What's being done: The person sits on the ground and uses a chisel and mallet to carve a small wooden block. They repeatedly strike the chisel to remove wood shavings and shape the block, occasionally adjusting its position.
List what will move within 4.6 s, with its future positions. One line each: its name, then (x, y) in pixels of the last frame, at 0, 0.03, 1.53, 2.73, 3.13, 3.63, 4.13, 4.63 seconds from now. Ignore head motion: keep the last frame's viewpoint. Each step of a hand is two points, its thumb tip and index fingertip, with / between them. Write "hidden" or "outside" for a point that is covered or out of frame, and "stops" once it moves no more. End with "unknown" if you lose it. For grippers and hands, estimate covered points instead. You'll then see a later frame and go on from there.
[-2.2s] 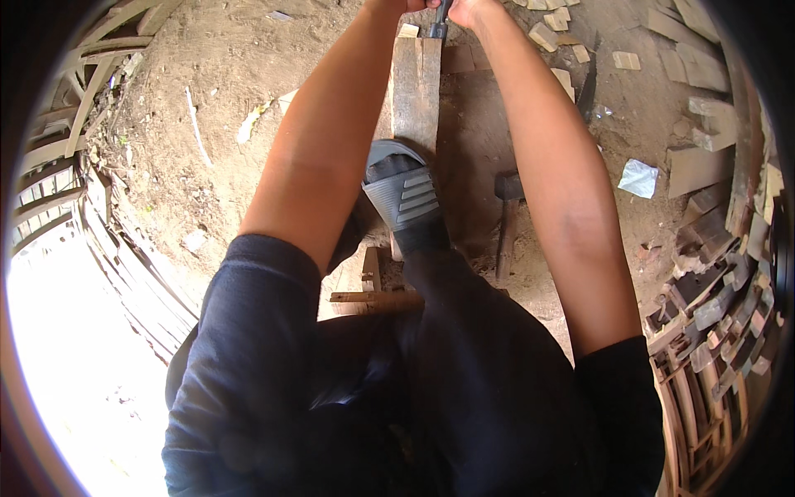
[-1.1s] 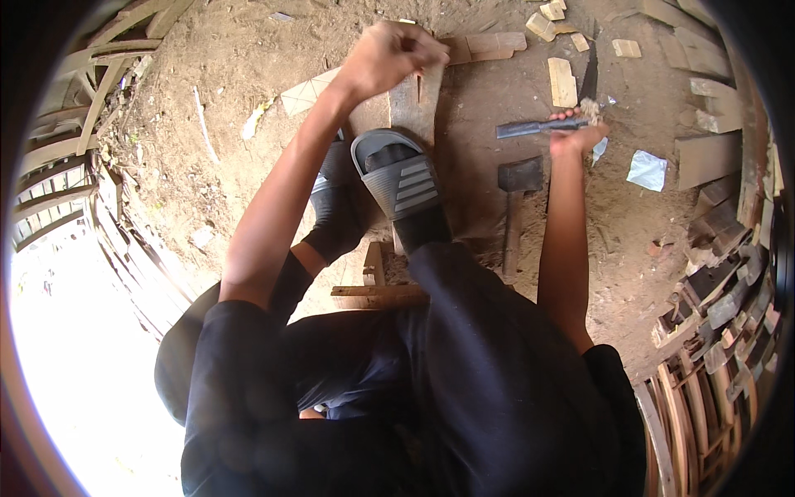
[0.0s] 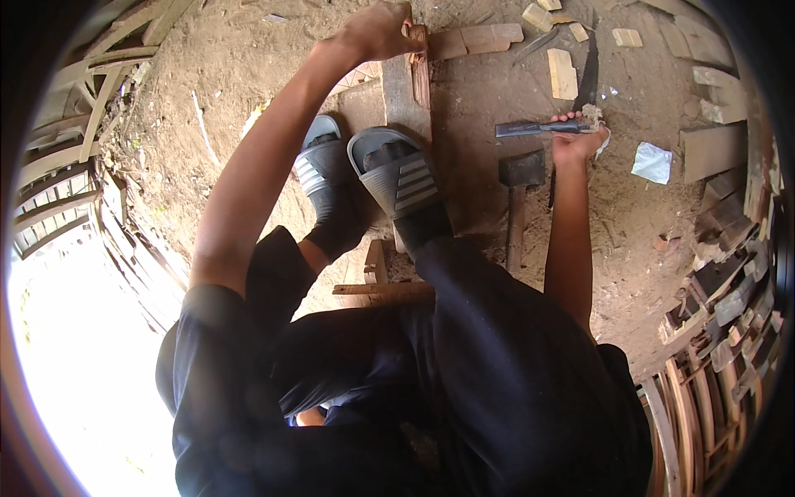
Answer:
metal chisel with frayed handle end: (553, 127) (552, 127) (551, 127) (492, 81) (493, 37) (430, 3) (442, 2) (461, 2)
left hand: (419, 37)/(398, 24) (417, 37)/(398, 26) (430, 56)/(415, 18) (416, 50)/(420, 38) (416, 27)/(420, 11) (385, 471)/(351, 443) outside outside
right hand: (602, 125)/(577, 113) (602, 125)/(577, 114) (605, 126)/(577, 115) (563, 92)/(528, 72) (557, 17)/(510, 7) outside outside outside

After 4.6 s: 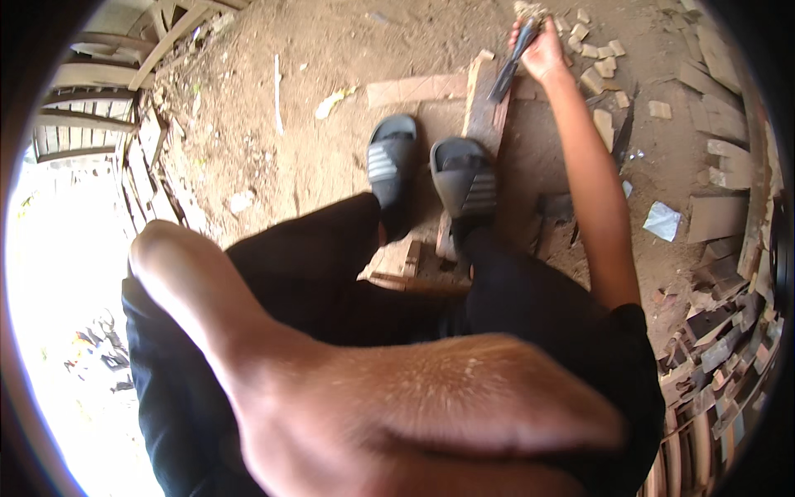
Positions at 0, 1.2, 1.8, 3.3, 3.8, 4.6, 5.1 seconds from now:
metal chisel with frayed handle end: (517, 53) (485, 73) (479, 69) (467, 87) (469, 92) (473, 105) (471, 110)
left hand: (509, 478)/(524, 422) (525, 50)/(523, 49) (505, 21)/(492, 36) (491, 26)/(472, 38) (488, 30)/(470, 37) (494, 40)/(479, 44) (494, 43)/(478, 46)
right hand: (531, 10)/(504, 13) (518, 32)/(508, 28) (519, 251)/(540, 245) (547, 17)/(545, 12) outside (569, 20)/(549, 4) (559, 18)/outside

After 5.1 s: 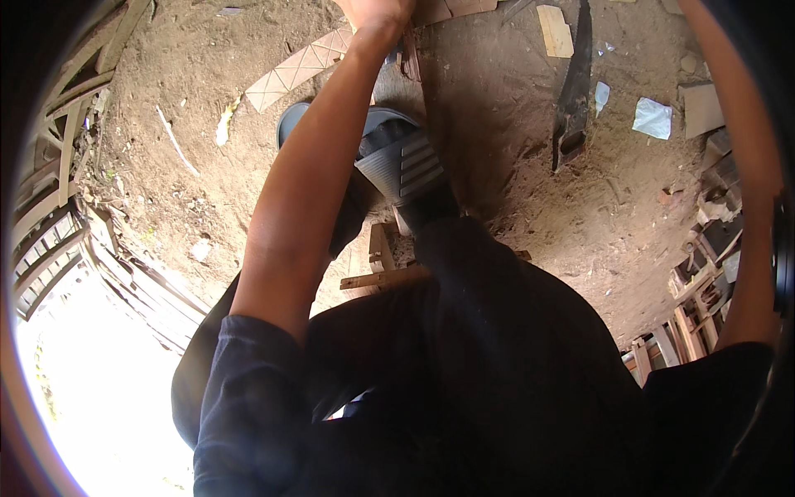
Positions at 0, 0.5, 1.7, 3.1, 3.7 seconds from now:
metal chisel with frayed handle end: (394, 51) (398, 54) outside outside outside

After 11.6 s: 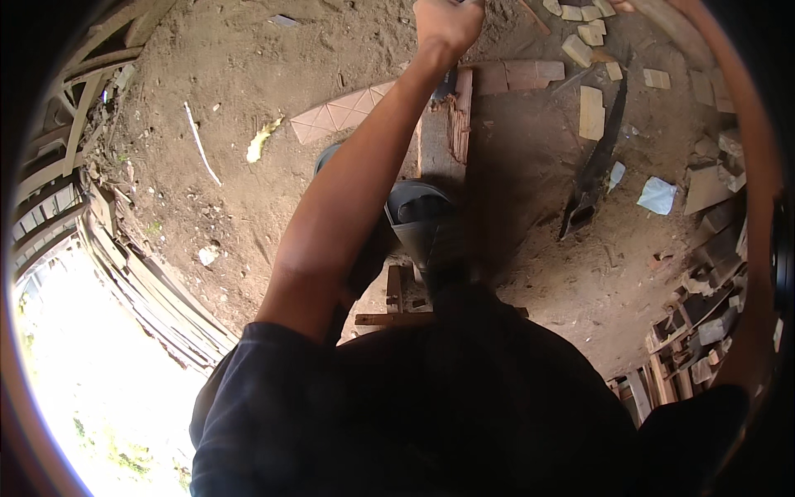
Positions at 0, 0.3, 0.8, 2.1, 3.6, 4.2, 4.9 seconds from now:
metal chisel with frayed handle end: (450, 43) (447, 27) (448, 31) (419, 70) (422, 92) (525, 149) (535, 134)
wooden-handled mallet with dark head: (665, 22) hidden hidden (546, 148) (537, 148) (543, 196) (532, 212)
left hand: (462, 1)/(448, 21) outside/(462, 10) (461, 0)/(456, 21) (463, 85)/(433, 62) (433, 100)/(444, 88) (545, 181)/(538, 155) (553, 164)/(550, 149)

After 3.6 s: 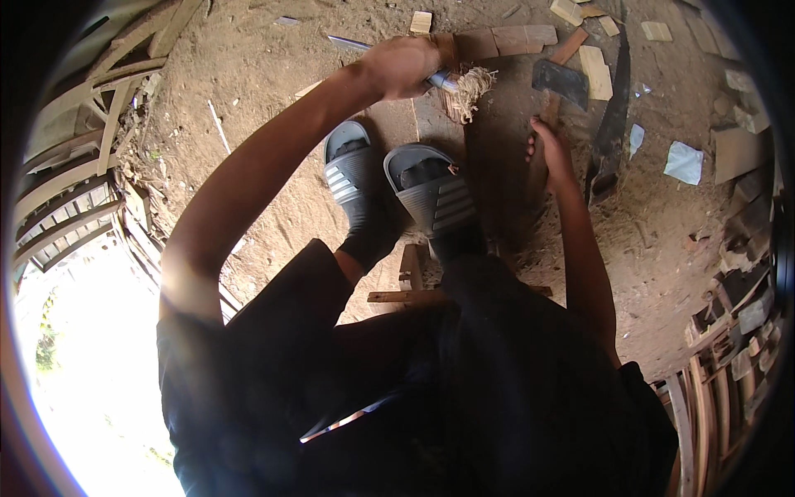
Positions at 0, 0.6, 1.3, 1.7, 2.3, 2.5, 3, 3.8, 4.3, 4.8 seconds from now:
metal chisel with frayed handle end: (416, 70) (525, 112) (536, 98) (532, 72) (529, 64) (524, 65) (516, 64) (512, 68) (506, 69) (496, 65)
wooden-handled mallet with dark head: (549, 119) (561, 170) (552, 188) (560, 173) (646, 167) (608, 157) (599, 155) (612, 169) (595, 169) (575, 156)
left hand: (428, 75)/(438, 64) (550, 142)/(541, 117) (559, 126)/(555, 111) (562, 96)/(561, 72) (558, 78)/(550, 71) (550, 79)/(545, 74) (539, 78)/(536, 78) (532, 83)/(531, 83) (527, 78)/(526, 78) (519, 72)/(520, 74)
right hand: (534, 118)/(526, 120) (548, 131)/(549, 146) (544, 156)/(532, 155) (555, 140)/(536, 143) (643, 131)/(638, 128) (589, 146)/(592, 141) (577, 151)/(578, 143) (598, 142)/(599, 137) (578, 140)/(580, 134) (561, 143)/(565, 139)

